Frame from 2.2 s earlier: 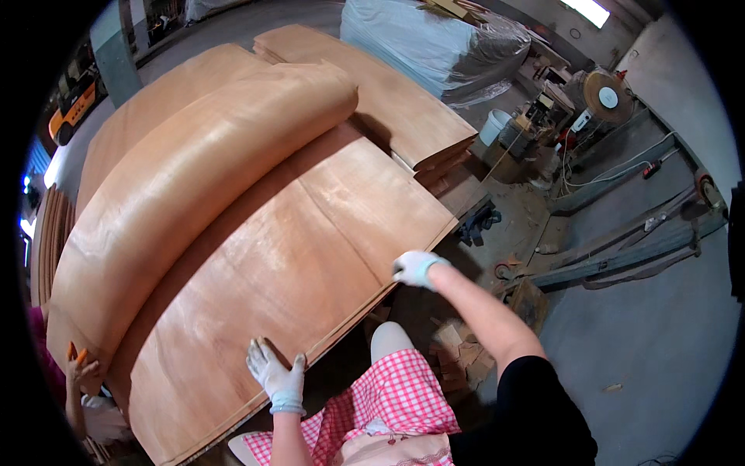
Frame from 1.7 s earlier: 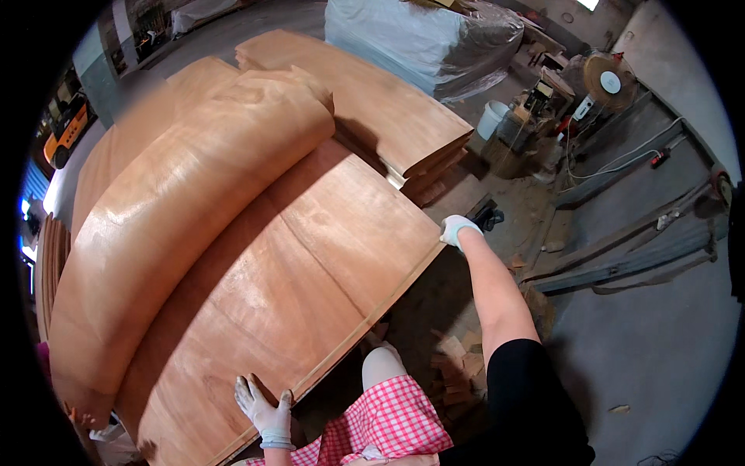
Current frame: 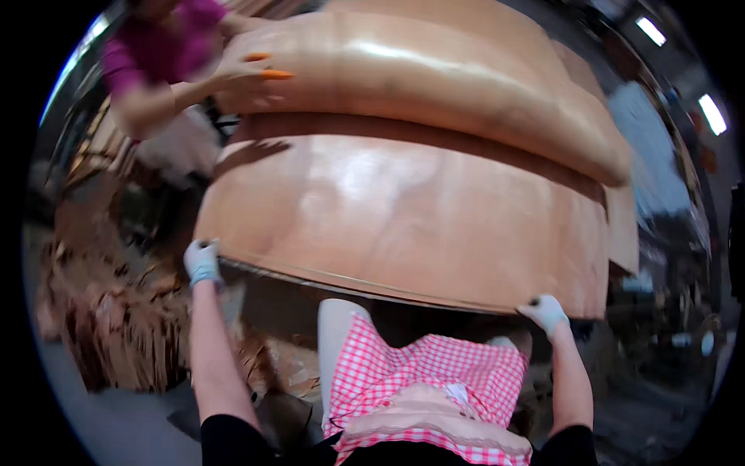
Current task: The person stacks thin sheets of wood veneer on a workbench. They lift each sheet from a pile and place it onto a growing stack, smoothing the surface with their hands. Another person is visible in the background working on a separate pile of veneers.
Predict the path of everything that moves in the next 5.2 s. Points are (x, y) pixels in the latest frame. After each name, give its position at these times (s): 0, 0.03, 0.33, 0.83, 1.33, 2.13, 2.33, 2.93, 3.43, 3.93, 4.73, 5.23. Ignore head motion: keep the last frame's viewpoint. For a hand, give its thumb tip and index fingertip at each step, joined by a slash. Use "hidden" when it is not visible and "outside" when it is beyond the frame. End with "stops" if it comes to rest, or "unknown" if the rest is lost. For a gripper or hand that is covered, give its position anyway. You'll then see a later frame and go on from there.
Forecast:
thin brown veneer tape: (367, 283) (374, 283) (469, 302) (548, 310) (629, 329) (456, 314) (400, 294) (378, 282) (501, 302) (552, 309) (602, 329) (429, 304)
left hand: (223, 240)/(218, 241) (225, 240)/(220, 240) (374, 253)/(360, 221) (482, 297)/(480, 259) (475, 296)/(476, 261) (433, 315)/(429, 315) (291, 264)/(289, 265) (218, 239)/(216, 239) (484, 292)/(474, 255) (487, 297)/(483, 254) (535, 347)/(537, 326) (380, 295)/(376, 293)
right hand: (521, 310)/(532, 309) (520, 309)/(530, 308) (511, 308)/(520, 308) (574, 313)/(571, 310) (600, 319)/(600, 321) (474, 328)/(471, 321) (511, 315)/(510, 315) (530, 308)/(542, 310) (516, 306)/(523, 306) (588, 312)/(588, 310) (551, 335)/(551, 334) (477, 315)/(474, 307)

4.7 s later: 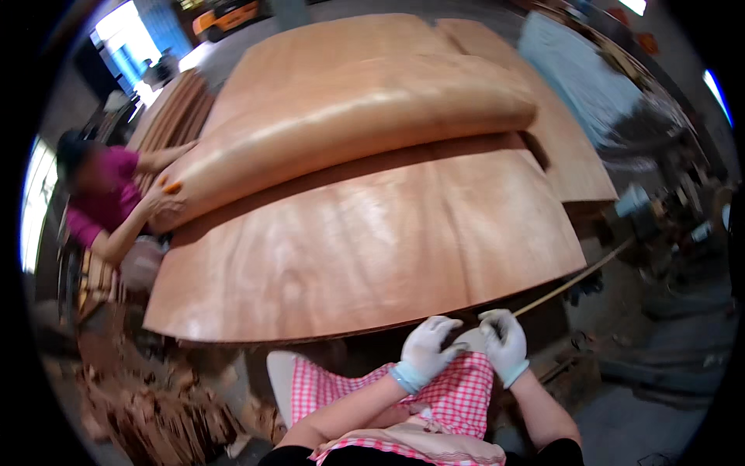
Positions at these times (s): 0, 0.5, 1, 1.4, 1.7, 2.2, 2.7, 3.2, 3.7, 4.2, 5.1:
thin brown veneer tape: (553, 294) (329, 339) (299, 334) (323, 330) (423, 309) (498, 293) (605, 268) (584, 284) (574, 262) (576, 249) (503, 228)
left hand: (466, 346)/(458, 323) (291, 343)/(286, 342) (195, 332)/(194, 334) (189, 333)/(180, 330) (377, 303)/(358, 277) (418, 306)/(402, 275) (410, 310)/(398, 300) (462, 351)/(457, 332) (463, 309)/(456, 286) (475, 280)/(476, 279) (480, 217)/(472, 219)
right hand: (484, 326)/(485, 325) (373, 336)/(373, 329) (490, 300)/(498, 294) (467, 303)/(482, 296) (455, 305)/(468, 297) (545, 280)/(545, 277) (575, 270)/(578, 272) (511, 317)/(512, 317) (471, 293)/(467, 289) (481, 288)/(483, 260) (521, 230)/(525, 230)

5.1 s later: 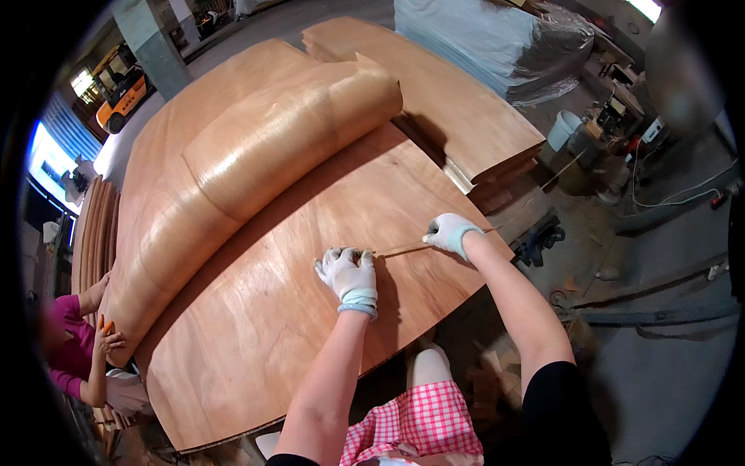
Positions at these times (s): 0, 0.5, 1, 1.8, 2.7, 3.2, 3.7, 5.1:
thin brown veneer tape: (402, 249) (412, 244) (475, 239) (526, 239) (462, 333) (288, 413) (252, 427) (310, 386)
left hand: (367, 252)/(360, 257) (411, 262)/(397, 237) (412, 268)/(399, 246) (395, 279)/(370, 260) (345, 383)/(352, 377) (247, 428)/(244, 430) (188, 441)/(188, 443) (180, 441)/(181, 439)
right hand: (425, 241)/(433, 237) (423, 243)/(431, 243) (418, 259)/(421, 260) (459, 300)/(462, 301) (374, 393)/(381, 388) (345, 388)/(355, 384) (396, 347)/(399, 345) (397, 343)/(408, 322)

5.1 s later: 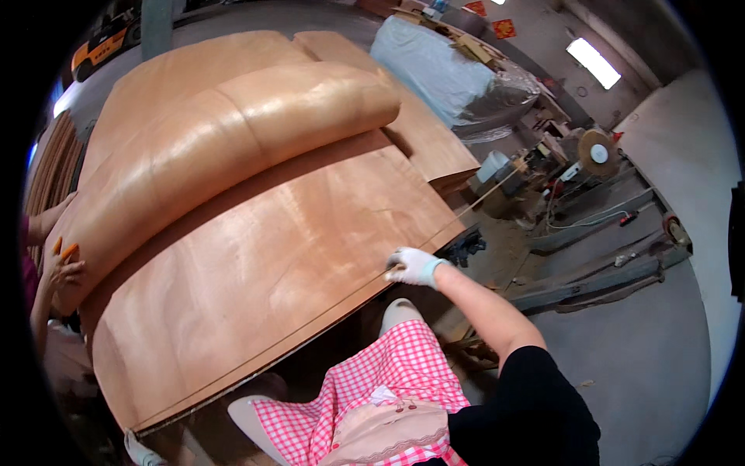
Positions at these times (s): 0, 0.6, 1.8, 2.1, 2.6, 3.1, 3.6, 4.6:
thin brown veneer tape: (297, 332) (241, 380) (229, 386) (244, 375) (271, 357) (362, 300) (402, 271) (453, 247)
left hand: (125, 427)/(125, 425) (136, 430)/(136, 432) (133, 425)/(134, 431) (136, 420)/(135, 424) (128, 434)/(120, 450) (342, 302)/(320, 280) (362, 295)/(335, 269) (394, 323)/(380, 309)
right hand: (387, 278)/(391, 267) (418, 264)/(419, 259) (419, 263)/(422, 263) (410, 270)/(417, 263) (385, 279)/(395, 271) (381, 284)/(387, 276) (441, 244)/(438, 242) (390, 310)/(387, 307)

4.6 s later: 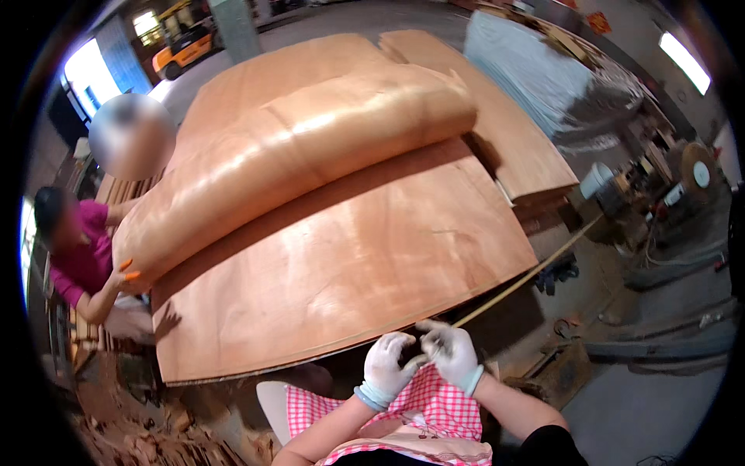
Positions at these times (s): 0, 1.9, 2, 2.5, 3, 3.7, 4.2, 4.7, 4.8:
thin brown veneer tape: (512, 288) (274, 367) (268, 367) (280, 361) (328, 352) (454, 301) (590, 236) (482, 316) (453, 335)
left hand: (424, 359)/(412, 341) (180, 377)/(182, 382) (178, 376)/(180, 381) (179, 375)/(177, 377) (179, 360)/(161, 364) (374, 327)/(345, 296) (372, 326)/(349, 300) (397, 376)/(388, 360) (379, 380)/(373, 365)
right hand: (425, 344)/(424, 340) (453, 298)/(455, 299) (451, 301)/(453, 301) (423, 315)/(435, 308) (418, 319)/(433, 312) (510, 273)/(510, 270) (540, 265)/(543, 269) (390, 367)/(388, 364) (368, 379)/(369, 375)

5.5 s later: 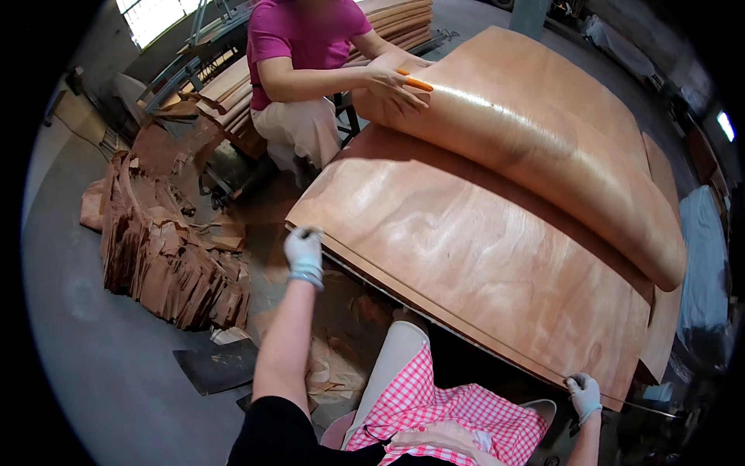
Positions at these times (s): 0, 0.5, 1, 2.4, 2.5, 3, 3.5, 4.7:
thin brown veneer tape: (436, 313) (426, 312) (508, 360) (616, 414) (608, 414) (575, 401) (573, 407) (503, 356)
short wood veneer piece: hidden hidden hidden (689, 352) (689, 352) (689, 352) (689, 352) (636, 334)
left hand: (317, 231)/(314, 234) (295, 221)/(290, 219) (467, 302)/(468, 270) (554, 412)/(563, 397) (554, 410)/(561, 398) (530, 387)/(529, 385) (519, 389)/(518, 389) (427, 317)/(427, 318)
right hand: (567, 381)/(568, 381) (559, 383)/(567, 385) (543, 373)/(550, 375) (571, 404)/(571, 403) (553, 405)/(553, 403) (579, 384)/(574, 381) (573, 377)/(570, 374) (558, 374)/(561, 365)

